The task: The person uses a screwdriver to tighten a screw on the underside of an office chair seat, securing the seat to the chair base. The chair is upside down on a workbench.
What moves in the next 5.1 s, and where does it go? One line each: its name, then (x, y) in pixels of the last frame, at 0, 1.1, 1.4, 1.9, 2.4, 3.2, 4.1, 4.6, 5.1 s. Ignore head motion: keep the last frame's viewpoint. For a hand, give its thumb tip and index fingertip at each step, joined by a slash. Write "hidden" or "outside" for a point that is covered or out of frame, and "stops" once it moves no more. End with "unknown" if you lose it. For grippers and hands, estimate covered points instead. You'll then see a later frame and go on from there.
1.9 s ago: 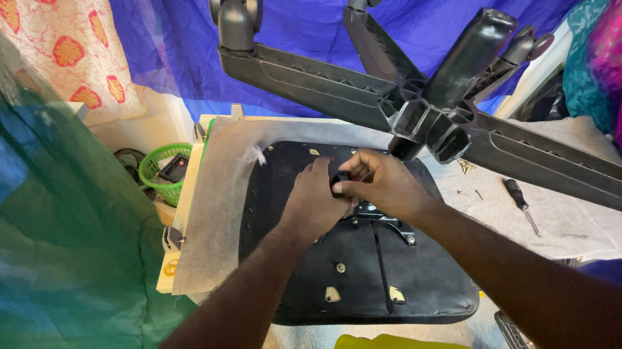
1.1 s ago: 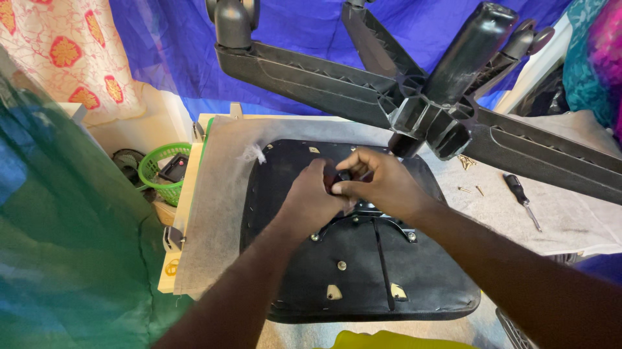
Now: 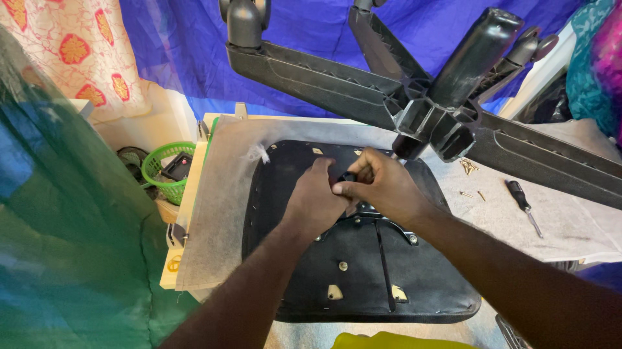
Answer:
left hand: (353, 198)/(328, 157) (346, 201)/(327, 159) (343, 191)/(327, 158) (349, 201)/(326, 162) (348, 194)/(334, 164) (337, 196)/(316, 161) (342, 192)/(317, 161) (340, 197)/(321, 170) (351, 200)/(336, 181)
right hand: (338, 187)/(350, 177) (336, 186)/(342, 181) (346, 187)/(329, 171) (335, 188)/(347, 178) (345, 189)/(332, 172) (348, 188)/(326, 168) (337, 182)/(338, 172) (344, 190)/(328, 173) (334, 184)/(350, 177)

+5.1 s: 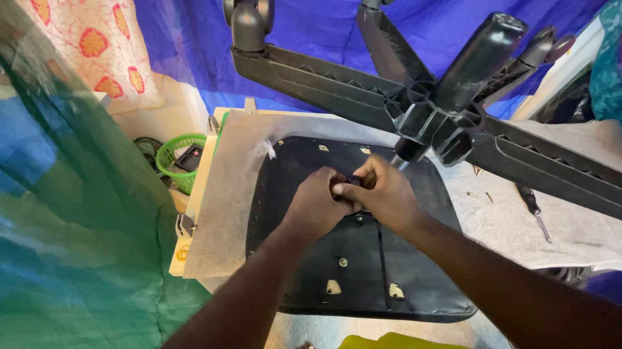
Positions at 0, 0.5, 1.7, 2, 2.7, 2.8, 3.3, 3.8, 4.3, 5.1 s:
black-handled screwdriver: (348, 184) (344, 186) (340, 183) (343, 185) (339, 184) (338, 185) (330, 188) (329, 188) (338, 187) (337, 187)
left hand: (356, 206)/(342, 185) (347, 203)/(332, 182) (340, 197)/(336, 168) (350, 209)/(338, 171) (339, 201)/(330, 165) (338, 200)/(330, 165) (338, 207)/(327, 170) (330, 203)/(323, 167) (347, 210)/(337, 173) (333, 200)/(328, 167)
right hand: (339, 189)/(356, 182) (350, 196)/(336, 175) (342, 191)/(335, 175) (337, 194)/(348, 185) (340, 195)/(328, 172) (338, 196)/(328, 175) (324, 197)/(331, 184) (336, 199)/(327, 176) (334, 198)/(338, 181) (344, 197)/(332, 180)

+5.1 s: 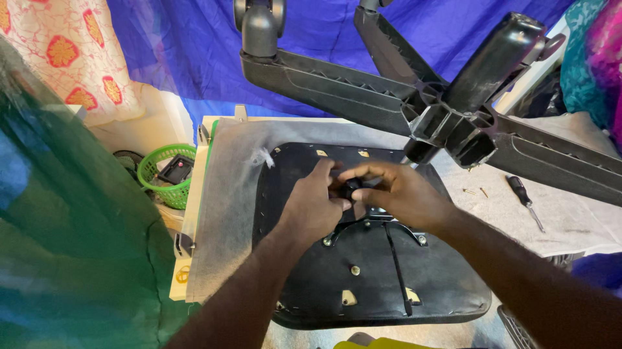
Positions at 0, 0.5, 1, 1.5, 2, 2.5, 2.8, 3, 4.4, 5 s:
left hand: (347, 201)/(338, 169) (358, 211)/(341, 181) (361, 209)/(337, 168) (357, 205)/(341, 167) (362, 206)/(342, 187) (355, 198)/(339, 186) (354, 198)/(345, 185) (350, 194)/(350, 186) (358, 197)/(343, 179) (358, 194)/(336, 165)
right hand: (359, 198)/(344, 181) (343, 201)/(345, 186) (347, 195)/(349, 181) (350, 202)/(349, 182) (342, 195)/(361, 187) (353, 191)/(342, 175) (352, 192)/(347, 174) (351, 191)/(355, 178) (354, 191)/(350, 175) (352, 190)/(358, 180)

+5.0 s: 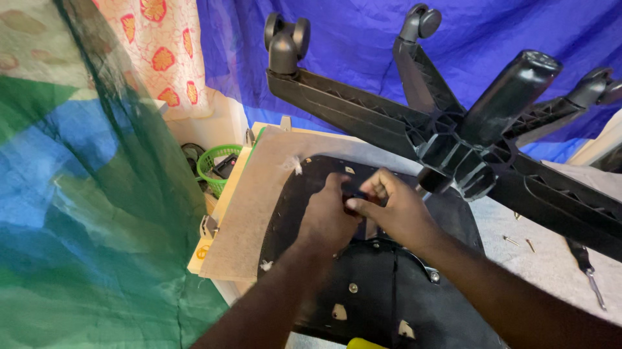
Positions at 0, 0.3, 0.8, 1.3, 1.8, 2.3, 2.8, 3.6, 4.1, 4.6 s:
left hand: (359, 210)/(344, 179) (357, 215)/(343, 178) (359, 213)/(347, 199) (360, 219)/(349, 198) (352, 209)/(339, 193) (358, 218)/(345, 199) (352, 210)/(336, 177) (351, 212)/(336, 174) (351, 211)/(330, 165) (357, 217)/(342, 175)
right hand: (351, 204)/(360, 197) (360, 210)/(345, 193) (351, 211)/(341, 193) (349, 209)/(357, 198) (347, 202)/(338, 186) (346, 206)/(345, 190) (344, 209)/(339, 190) (345, 205)/(350, 189) (350, 205)/(335, 184) (348, 208)/(351, 193)

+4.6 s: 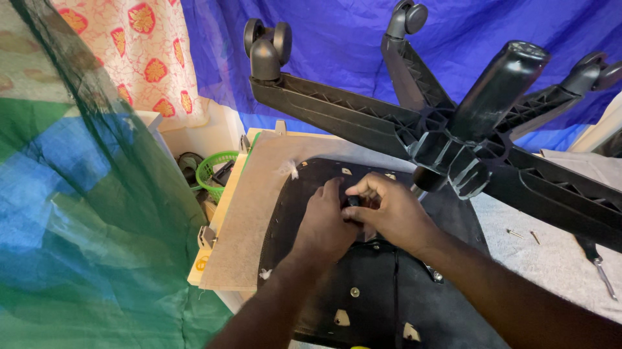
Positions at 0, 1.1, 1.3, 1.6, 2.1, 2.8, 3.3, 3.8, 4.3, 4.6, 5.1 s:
left hand: (358, 222)/(340, 180) (357, 219)/(340, 184) (356, 222)/(339, 186) (352, 217)/(338, 179) (355, 222)/(342, 181) (341, 220)/(332, 182) (354, 218)/(337, 182) (348, 222)/(336, 183) (364, 234)/(346, 196) (352, 215)/(339, 187) (358, 220)/(349, 195)
right hand: (347, 213)/(350, 198) (338, 210)/(345, 200) (343, 212)/(355, 202) (350, 214)/(335, 198) (342, 213)/(359, 202) (346, 214)/(335, 195) (344, 213)/(357, 202) (351, 216)/(336, 197) (347, 217)/(364, 207) (349, 219)/(336, 197) (348, 217)/(347, 200)

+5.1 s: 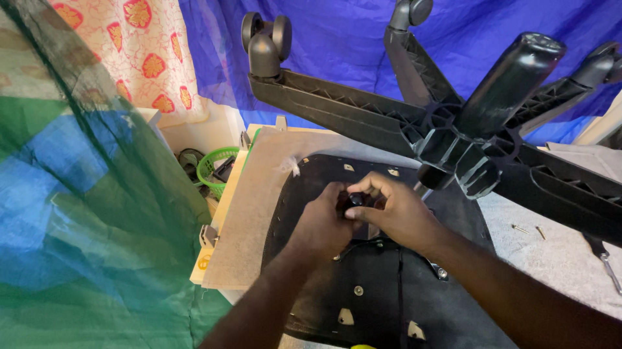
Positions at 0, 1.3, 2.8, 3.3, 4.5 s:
left hand: (361, 216)/(351, 191) (360, 217)/(343, 176) (352, 214)/(334, 174) (357, 220)/(341, 180) (353, 222)/(353, 196)
right hand: (350, 213)/(349, 196) (346, 207)/(359, 196) (353, 213)/(337, 195) (345, 211)/(365, 201) (344, 218)/(359, 202)

